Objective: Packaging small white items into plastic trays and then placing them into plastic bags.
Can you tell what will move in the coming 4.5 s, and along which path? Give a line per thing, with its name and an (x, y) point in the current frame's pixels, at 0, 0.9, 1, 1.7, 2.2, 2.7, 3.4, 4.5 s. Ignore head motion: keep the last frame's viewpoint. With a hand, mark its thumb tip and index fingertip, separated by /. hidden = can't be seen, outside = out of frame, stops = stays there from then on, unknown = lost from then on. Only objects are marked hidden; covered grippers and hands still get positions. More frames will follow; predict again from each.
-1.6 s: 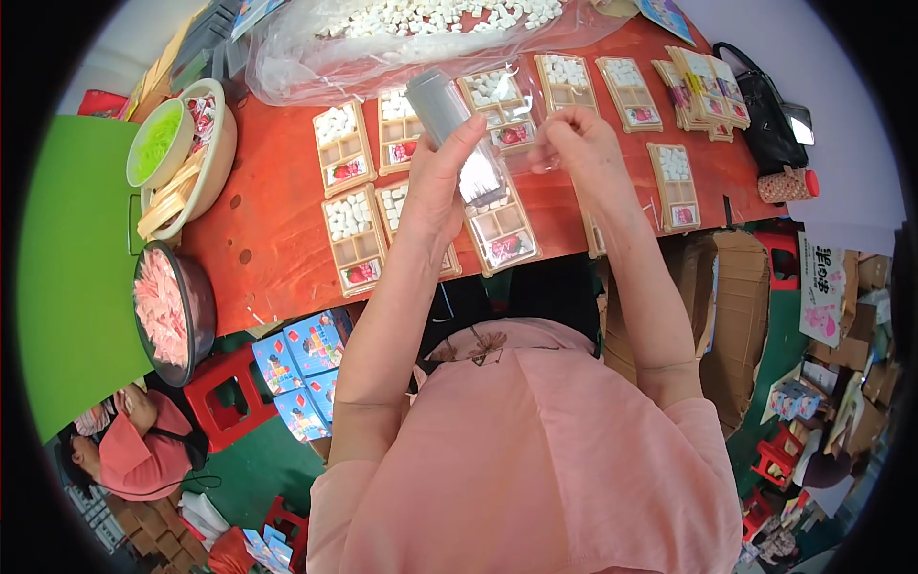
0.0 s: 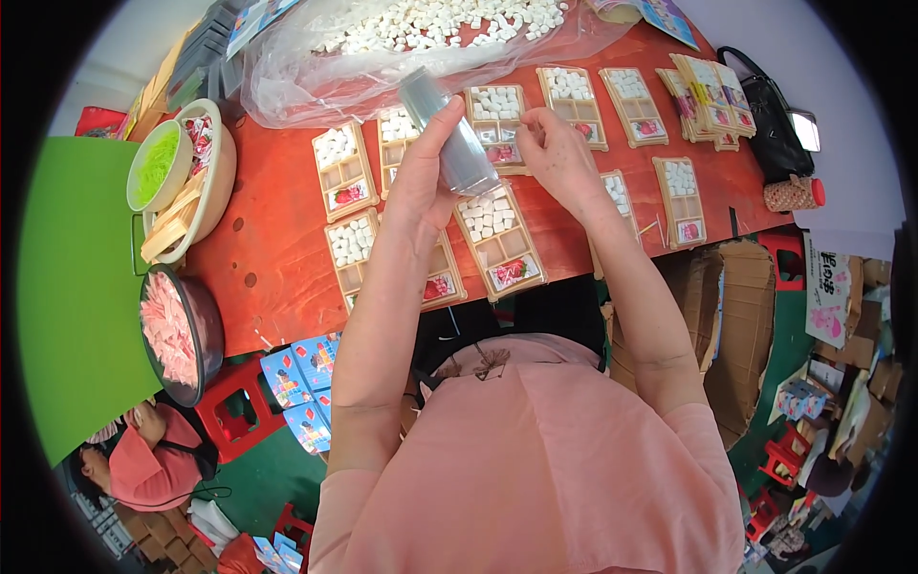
stack of clear plastic lids: (449, 132) (450, 137) (443, 136) (384, 210) (362, 241) (353, 251) (261, 267) (264, 276)
clear plastic lid: hidden hidden hidden hidden hidden hidden (452, 143) (408, 144)
left hand: (456, 99)/(467, 109) (451, 102)/(468, 117) (447, 102)/(462, 116) (360, 183)/(389, 169) (357, 225)/(390, 204) (355, 250)/(375, 218) (285, 256)/(244, 242) (384, 110)/(385, 96)
right hand: (524, 131)/(529, 122) (492, 133)/(509, 106) (494, 131)/(506, 103) (482, 133)/(486, 123) (393, 261)/(392, 266) (384, 275)/(382, 279) (488, 134)/(484, 140) (440, 144)/(439, 149)

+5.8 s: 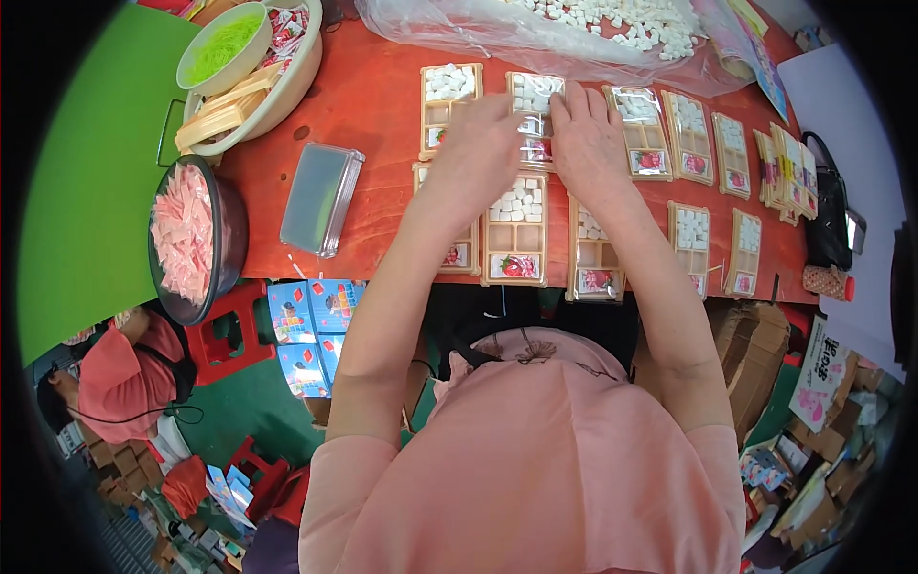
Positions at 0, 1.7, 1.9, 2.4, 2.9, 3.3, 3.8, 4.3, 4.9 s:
stack of clear plastic lids: (321, 198) (293, 210) (266, 206) (269, 205) (269, 205) (269, 205) (268, 200) (284, 201) (281, 213)
clear plastic lid: hidden (321, 195) (389, 131) (448, 102) (459, 110) (448, 112) (462, 107) stops
left hand: (520, 140)/(517, 121) (312, 213)/(305, 191) (300, 206)/(259, 202) (462, 149)/(452, 122) (467, 164)/(457, 142) (485, 231)/(448, 196) (307, 204)/(257, 201) (297, 205)/(320, 188) (297, 222)/(306, 205)
right hand: (563, 131)/(558, 97) (344, 177)/(348, 188) (429, 112)/(424, 118) (483, 96)/(475, 104) (440, 87)/(438, 65) (436, 95)/(435, 72) (462, 90)/(452, 74) (313, 181)/(318, 187) (328, 168)/(329, 178)

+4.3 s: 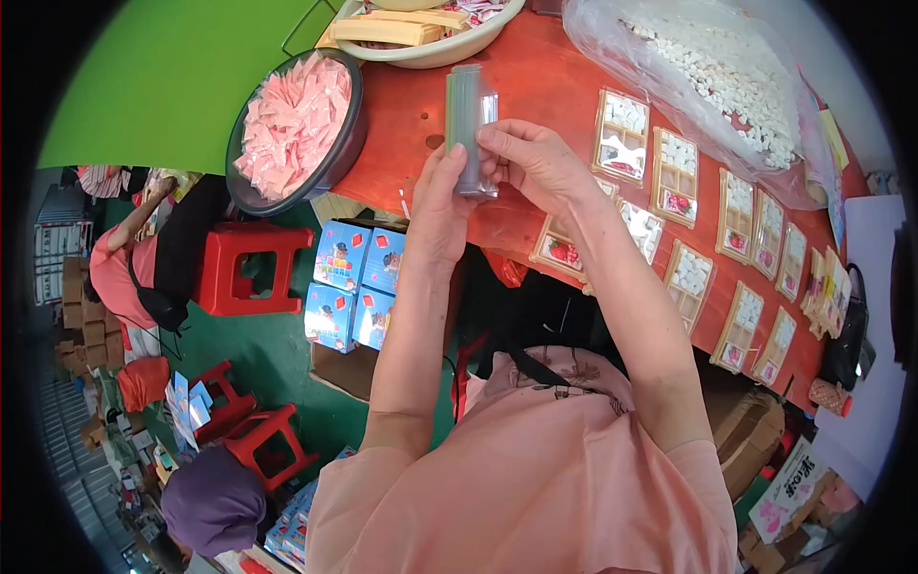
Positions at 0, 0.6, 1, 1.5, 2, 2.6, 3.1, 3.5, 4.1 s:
stack of clear plastic lids: (469, 132) (442, 144) (419, 143) (447, 149) (430, 159) (426, 163) (411, 174) (394, 204) (431, 163)
clear plastic lid: hidden (475, 126) (513, 63) (497, 90) stops
clear plastic lid: hidden hidden hidden hidden (449, 161) (506, 136) stops
clear plastic lid: hidden hidden hidden hidden hidden hidden (431, 174) (411, 113) (399, 134)
left hand: (456, 145)/(477, 142) (439, 162)/(443, 153) (416, 157)/(425, 151) (424, 168)/(459, 176) (424, 169)/(441, 164) (410, 182)/(448, 180) (410, 191)/(430, 187) (386, 219)/(399, 208) (405, 194)/(449, 196)
right hand: (483, 131)/(477, 140) (498, 128)/(492, 137) (534, 97)/(540, 97) (456, 177)/(454, 184) (466, 169)/(470, 179) (441, 174)/(448, 180) (444, 184)/(445, 194) (422, 148)/(430, 142) (434, 196)/(436, 201)

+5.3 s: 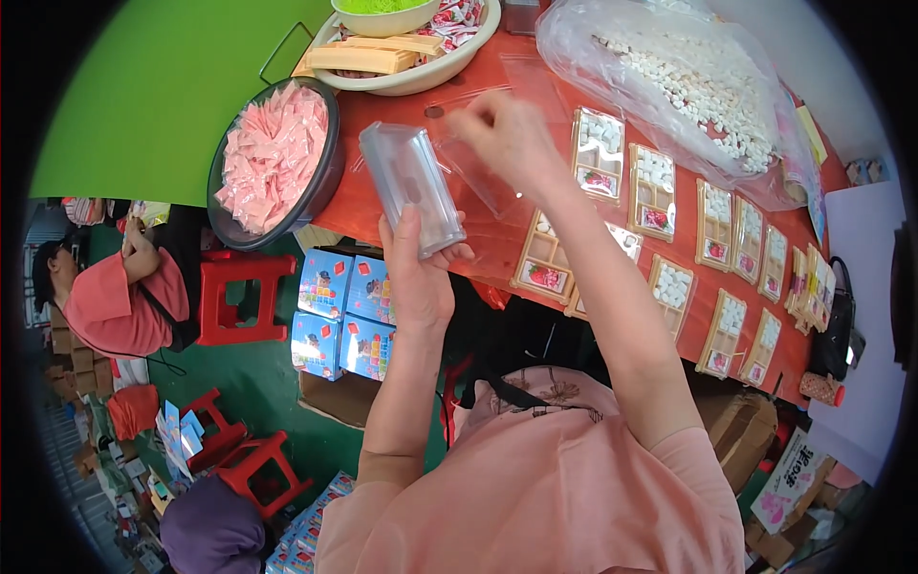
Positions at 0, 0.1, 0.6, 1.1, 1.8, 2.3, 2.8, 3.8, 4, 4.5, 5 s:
stack of clear plastic lids: (412, 188) (412, 182) (434, 189) (389, 215) (411, 217) (423, 207) (374, 230) (425, 218) (425, 217) (395, 218) (444, 198)
clear plastic lid: hidden hidden hidden hidden hidden hidden hidden (447, 218) (446, 218) (485, 157) hidden
left hand: (408, 207)/(418, 195) (400, 213)/(419, 199) (406, 216)/(452, 205) (385, 236)/(388, 216) (384, 248)/(434, 256) (398, 235)/(434, 236) (372, 250)/(378, 231) (403, 240)/(438, 232) (411, 240)/(437, 226) (391, 236)/(401, 214) (418, 226)/(452, 217)
right hand: (458, 131)/(473, 134) (421, 192)/(429, 197) (437, 206)/(437, 215) (461, 142)/(467, 137) (419, 252)/(421, 253) (429, 232)/(430, 243) (455, 189)/(462, 188) (439, 237)/(434, 240) (435, 239)/(431, 241) (500, 148)/(503, 146) (444, 213)/(447, 223)

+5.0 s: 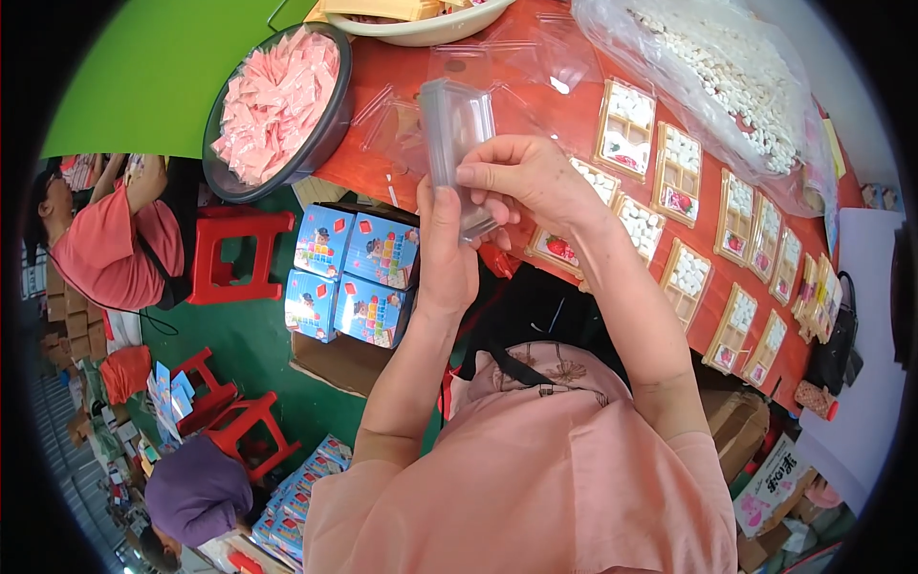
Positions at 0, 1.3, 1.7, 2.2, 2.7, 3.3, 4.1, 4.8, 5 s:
stack of clear plastic lids: (460, 155) (389, 167) (402, 157) (425, 117) (427, 116) (425, 116) (416, 121) (436, 120) (435, 120)
left hand: (430, 184)/(467, 177) (394, 188)/(374, 175) (394, 178)/(406, 166) (395, 132)/(441, 154) (402, 133)/(450, 141) (408, 133)/(443, 130) (375, 138)/(428, 120) (404, 140)/(449, 135) (403, 142)/(448, 135)
right hand: (459, 171)/(462, 182) (411, 190)/(412, 201) (420, 180)/(415, 193) (432, 130)/(439, 156) (429, 124)/(434, 142) (438, 123)/(438, 144) (519, 85)/(518, 77) (437, 121)/(436, 135) (432, 125)/(433, 137)

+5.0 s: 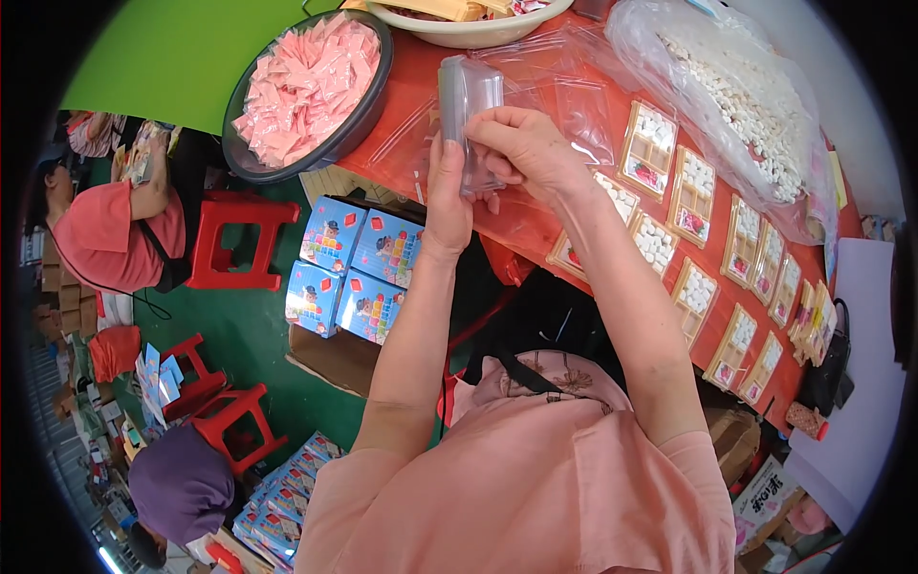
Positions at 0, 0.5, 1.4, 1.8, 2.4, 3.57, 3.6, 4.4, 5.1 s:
stack of clear plastic lids: (470, 122) (402, 179) (472, 164) (434, 176) (455, 179) (487, 121) (495, 122) (449, 149) (459, 154)
clear plastic lid: hidden hidden hidden hidden hidden hidden hidden (528, 62) (593, 121)
left hand: (437, 140)/(480, 139) (395, 216)/(403, 174) (443, 184)/(486, 180) (414, 199)/(440, 176) (422, 212)/(466, 200) (458, 148)/(490, 139) (460, 146)/(501, 143) (427, 166)/(453, 152) (433, 180)/(467, 171)
right hand: (469, 127)/(467, 139) (519, 118)/(522, 105) (474, 171)/(469, 179) (534, 133)/(535, 136) (454, 212)/(455, 215) (505, 101)/(504, 112) (500, 122)/(497, 132) (546, 101)/(550, 92) (470, 184)/(463, 194)

